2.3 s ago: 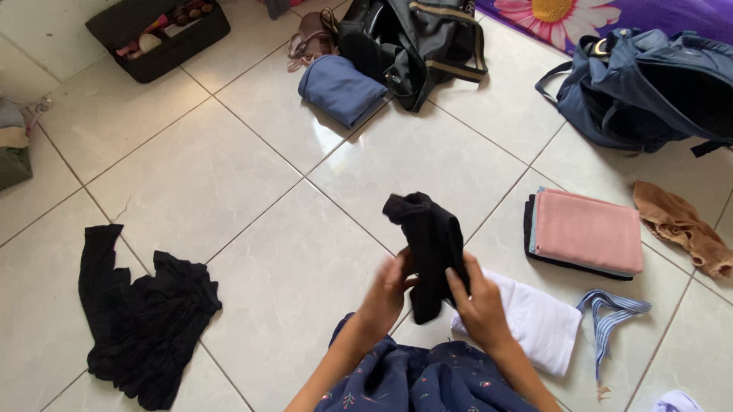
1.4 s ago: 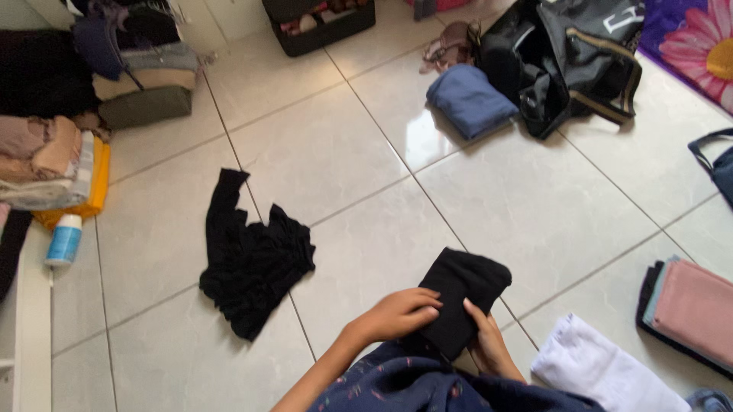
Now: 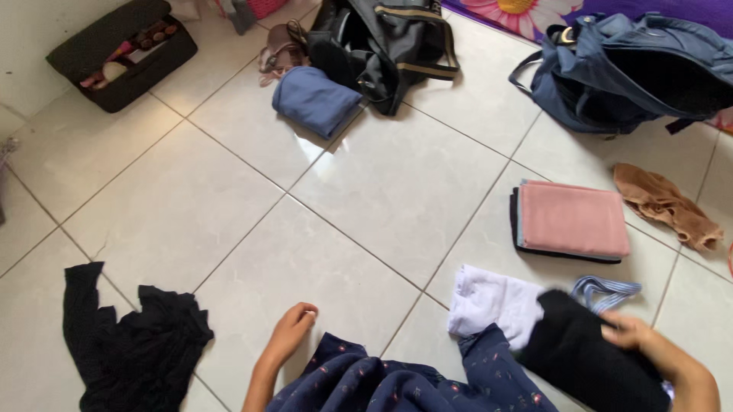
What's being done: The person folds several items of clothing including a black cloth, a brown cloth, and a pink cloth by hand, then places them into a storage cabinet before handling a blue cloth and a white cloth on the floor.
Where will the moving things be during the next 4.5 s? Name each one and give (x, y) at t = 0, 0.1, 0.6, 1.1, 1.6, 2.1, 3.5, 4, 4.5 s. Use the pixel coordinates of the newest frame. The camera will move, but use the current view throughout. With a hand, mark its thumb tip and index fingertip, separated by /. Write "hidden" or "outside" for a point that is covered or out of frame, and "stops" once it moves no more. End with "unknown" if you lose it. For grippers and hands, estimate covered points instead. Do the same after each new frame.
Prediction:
folded black cloth: (590, 357) (595, 389) (584, 363) hidden hidden hidden hidden hidden hidden
black long-sleeved shirt: (135, 349) (135, 349) (135, 349) (111, 346) (265, 306) (318, 231) (310, 265) stops
left hand: (312, 315)/(316, 312) (315, 313)/(317, 311) (341, 303)/(341, 296) (177, 335)/(144, 317) (281, 263)/(285, 257) (337, 180)/(323, 169) (283, 230)/(288, 224) (295, 223)/(294, 215) (251, 176)/(255, 173)
right hand: (605, 329)/(595, 315) (625, 366)/(620, 356) (412, 297)/(406, 289) (335, 291)/(331, 294) (349, 282)/(342, 285) (372, 211)/(354, 213) (332, 221)/(326, 230) (327, 222)/(323, 230) (354, 182)/(338, 194)

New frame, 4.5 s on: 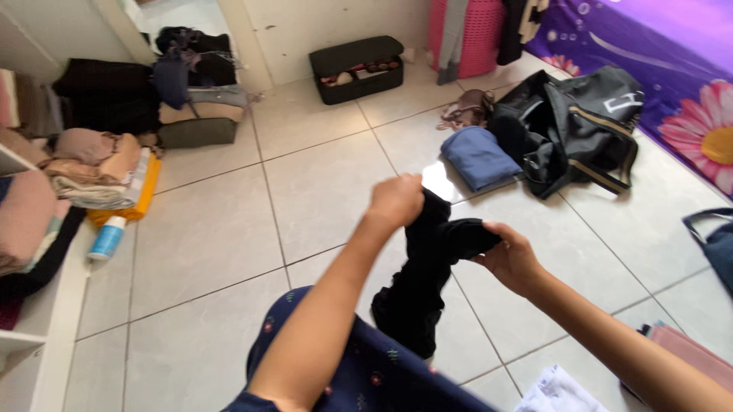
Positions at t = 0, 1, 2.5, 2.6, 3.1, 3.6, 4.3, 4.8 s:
black long-sleeved shirt: (421, 275) (537, 256) (549, 252) (543, 241) (506, 285) (483, 305) (495, 288) (505, 292)
left hand: (414, 189)/(416, 189) (491, 166)/(545, 158) (430, 184)/(433, 175) (417, 177)/(416, 170) (471, 221)/(476, 211) (515, 256)/(514, 251) (509, 244)/(505, 245) (502, 257)/(494, 253)
right hand: (490, 228)/(471, 232) (453, 299)/(467, 273) outside/(727, 241) outside (570, 297)/(581, 271) (506, 288)/(500, 267) (518, 251)/(498, 245) (547, 268)/(522, 259)

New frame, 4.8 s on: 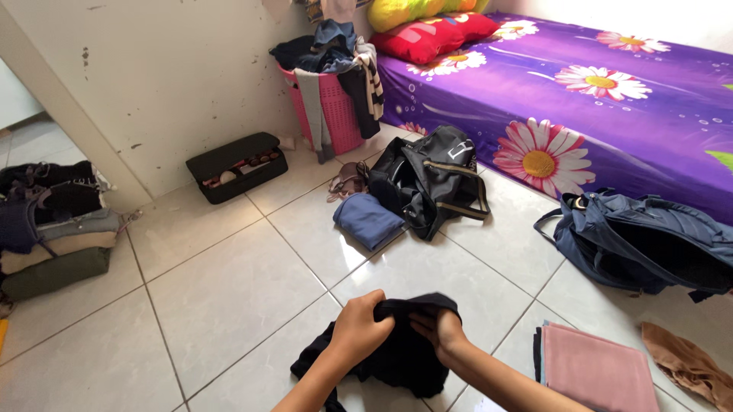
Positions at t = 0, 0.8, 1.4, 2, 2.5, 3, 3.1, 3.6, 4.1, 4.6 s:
black long-sleeved shirt: (399, 349) (379, 301) (372, 298) (385, 300) (440, 296) (453, 335) (462, 326) (450, 310) (417, 293) (414, 292)
left hand: (387, 316)/(380, 314) (330, 254)/(338, 263) (315, 257)/(329, 255) (315, 254)/(324, 255) (384, 262)/(395, 278) (373, 278)/(385, 279) (371, 276)/(385, 281) (419, 407)/(412, 384) (329, 269)/(357, 258) (321, 273)/(338, 262)
right hand: (436, 305)/(415, 304) (423, 261)/(408, 257) (412, 253)/(400, 256) (442, 247)/(435, 251) (524, 256)/(493, 250) (519, 277)/(498, 266) (533, 274)/(511, 264) (457, 291)/(448, 276) (453, 276)/(445, 258) (442, 278)/(439, 257)

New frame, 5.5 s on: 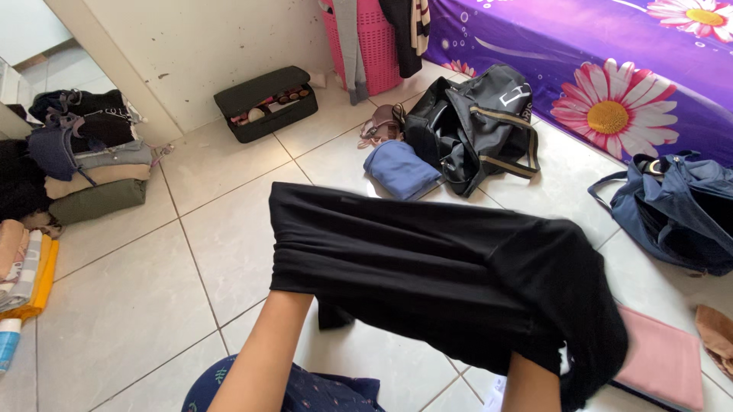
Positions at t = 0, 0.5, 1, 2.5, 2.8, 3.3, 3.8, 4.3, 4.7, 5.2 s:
black long-sleeved shirt: (458, 275) (442, 287) (481, 321) (436, 327) (459, 366) (449, 354) (413, 325) (388, 350) (392, 353) (372, 346)
left hand: (291, 193)/(321, 183) (425, 273)/(441, 278) (457, 316)/(461, 321) (438, 324)/(439, 328) (463, 381)/(462, 385) (456, 332)/(456, 337) (378, 234)/(388, 238) (392, 236)/(396, 239) (379, 202)/(389, 221) (376, 222)/(379, 230)
right hand: (549, 255)/(542, 228) (446, 279)/(455, 246) (496, 271)/(504, 240) (421, 321)/(439, 272) (445, 288)/(459, 256) (459, 227)/(462, 212) (395, 263)/(398, 263) (384, 281)/(393, 290) (387, 285)/(399, 302) (363, 297)/(372, 316)

